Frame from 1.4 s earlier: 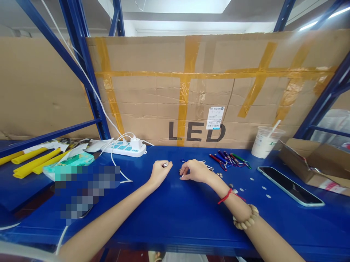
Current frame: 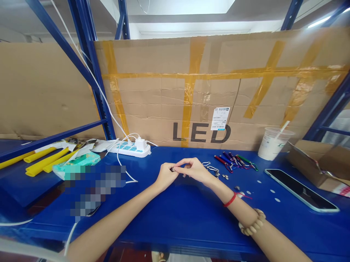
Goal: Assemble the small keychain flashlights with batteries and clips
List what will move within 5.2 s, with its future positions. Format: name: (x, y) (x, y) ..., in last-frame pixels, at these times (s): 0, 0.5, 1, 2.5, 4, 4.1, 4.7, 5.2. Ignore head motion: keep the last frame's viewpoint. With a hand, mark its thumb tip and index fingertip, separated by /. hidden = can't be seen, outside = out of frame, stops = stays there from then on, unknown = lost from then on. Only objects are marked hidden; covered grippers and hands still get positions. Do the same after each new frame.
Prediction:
blue mini flashlight body: (172, 170) (174, 169) (172, 167) (174, 170) (170, 166) stops
left hand: (177, 169)/(184, 173) (181, 168)/(172, 174) (181, 165)/(171, 172) (180, 169)/(174, 178) (175, 164)/(169, 171) stops
right hand: (173, 168)/(174, 168) (186, 159)/(185, 155) (217, 171)/(218, 162) (178, 170)/(178, 169) (181, 170)/(179, 167) (182, 170)/(179, 165) (182, 164)/(182, 162) (179, 169)/(175, 169)

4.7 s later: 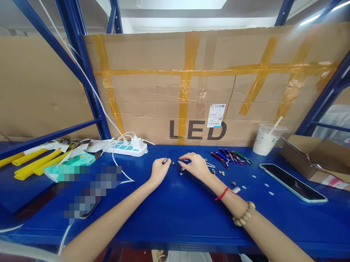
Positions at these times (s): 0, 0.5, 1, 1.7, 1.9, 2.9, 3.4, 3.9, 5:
blue mini flashlight body: (165, 161) (166, 162) (167, 163) (170, 166) (171, 165) (172, 169) (173, 171) (175, 167) (176, 161)
left hand: (170, 159)/(166, 167) (171, 161)/(167, 169) (173, 161)/(166, 168) (176, 164)/(167, 170) (177, 164)/(168, 171) (175, 168)/(172, 178) (176, 170)/(174, 179) (179, 168)/(176, 169) (177, 161)/(179, 162)
right hand: (179, 161)/(179, 159) (176, 167)/(172, 167) (179, 157)/(177, 155) (177, 156)/(176, 155) (174, 160)/(172, 160) (172, 166)/(174, 167) (173, 168)/(175, 170) (178, 162)/(178, 163) (182, 153)/(182, 155)

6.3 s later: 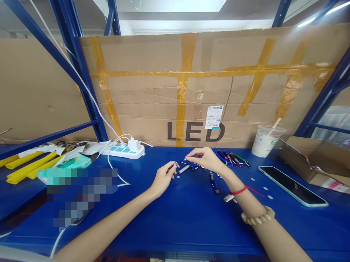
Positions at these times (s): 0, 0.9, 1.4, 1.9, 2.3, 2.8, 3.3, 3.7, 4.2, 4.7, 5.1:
blue mini flashlight body: (171, 167) (172, 170) (171, 169) (171, 167) (163, 163) (164, 164) (164, 164) (163, 163) (165, 165) (166, 166) (168, 168)
small metal flashlight end cap: hidden hidden hidden hidden hidden hidden hidden hidden hidden (221, 177) (204, 159)
left hand: (176, 165)/(179, 168) (176, 167)/(180, 168) (174, 167)/(179, 166) (174, 165)/(178, 164) (169, 159)/(170, 161) (171, 160)/(172, 161) (170, 159)/(171, 161) (170, 158)/(170, 160) (172, 160)/(173, 163) (173, 161)/(175, 165) (174, 162)/(177, 166)
right hand: (186, 159)/(186, 160) (176, 166)/(178, 167) (176, 165)/(177, 168) (177, 163)/(177, 164) (194, 162)/(197, 161) (209, 164)/(212, 160) (208, 174)/(205, 171) (212, 168)/(208, 162) unknown

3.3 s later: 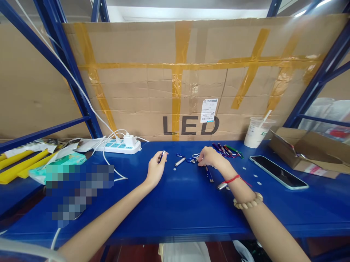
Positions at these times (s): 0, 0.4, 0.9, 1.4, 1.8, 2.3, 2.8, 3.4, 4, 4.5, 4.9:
blue mini flashlight body: (160, 157) (159, 157) (161, 158) (163, 159) (164, 161) (169, 162) (170, 163) (169, 165) stops
small metal flashlight end cap: hidden hidden hidden (216, 167) (200, 151) (187, 148) (177, 155) (177, 159) (177, 161) (180, 161) (177, 163)
left hand: (166, 153)/(168, 154) (166, 151)/(167, 154) (168, 153)/(169, 156) (170, 154)/(171, 158) (170, 155)/(173, 159) (177, 159)/(179, 162) (178, 160)/(181, 160) (177, 163)/(180, 166) (176, 164)/(179, 161) (178, 164)/(180, 160) (176, 165)/(179, 162)
right hand: (203, 165)/(200, 163) (207, 160)/(203, 154) unknown

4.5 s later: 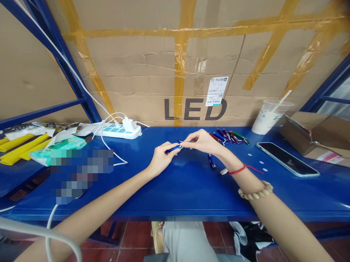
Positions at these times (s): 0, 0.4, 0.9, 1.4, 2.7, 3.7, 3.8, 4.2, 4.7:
blue mini flashlight body: (173, 149) (171, 150) (170, 148) (171, 147) (170, 146) (173, 148) (172, 149) (170, 148) (164, 144)
small metal flashlight end cap: (181, 146) (179, 147) (177, 145) (178, 143) (177, 144) (179, 145) (179, 145) (176, 145) (196, 141)
left hand: (180, 149)/(182, 144) (177, 149)/(180, 147) (176, 146)/(177, 145) (177, 145)/(180, 143) (175, 146)/(176, 144) (178, 147)/(182, 147) (179, 147)/(182, 148) (175, 147)/(178, 145) (170, 139)/(171, 144)
right hand: (181, 145)/(183, 147) (177, 147)/(179, 150) (174, 144)/(179, 141) (179, 143)/(180, 142) (176, 144)/(178, 145) (179, 143)/(179, 145) (179, 146)/(179, 146) (173, 144)/(177, 146) (198, 142)/(200, 140)

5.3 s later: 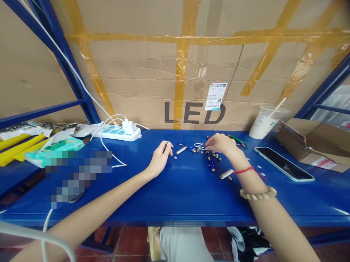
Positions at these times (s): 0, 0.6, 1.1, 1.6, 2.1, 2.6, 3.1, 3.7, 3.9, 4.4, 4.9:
blue mini flashlight body: (165, 148) (166, 148) (167, 149) (167, 149) (168, 149) (169, 150) (165, 149) (170, 150) (171, 151) (173, 151) (173, 147)
small metal flashlight end cap: hidden hidden hidden hidden (204, 143) (203, 134) (202, 132) (188, 140) (182, 139) (177, 145) (177, 143)
left hand: (171, 143)/(173, 148) (172, 143)/(174, 148) (172, 144)/(174, 149) (173, 144)/(174, 149) (174, 144)/(175, 149) (174, 144)/(178, 150) (171, 142)/(174, 148) (178, 146)/(177, 151) (178, 147)/(179, 151) (179, 147)/(182, 152) (176, 146)/(183, 144)
right hand: (209, 149)/(207, 145) (209, 154)/(214, 150) (218, 162)/(216, 158) unknown

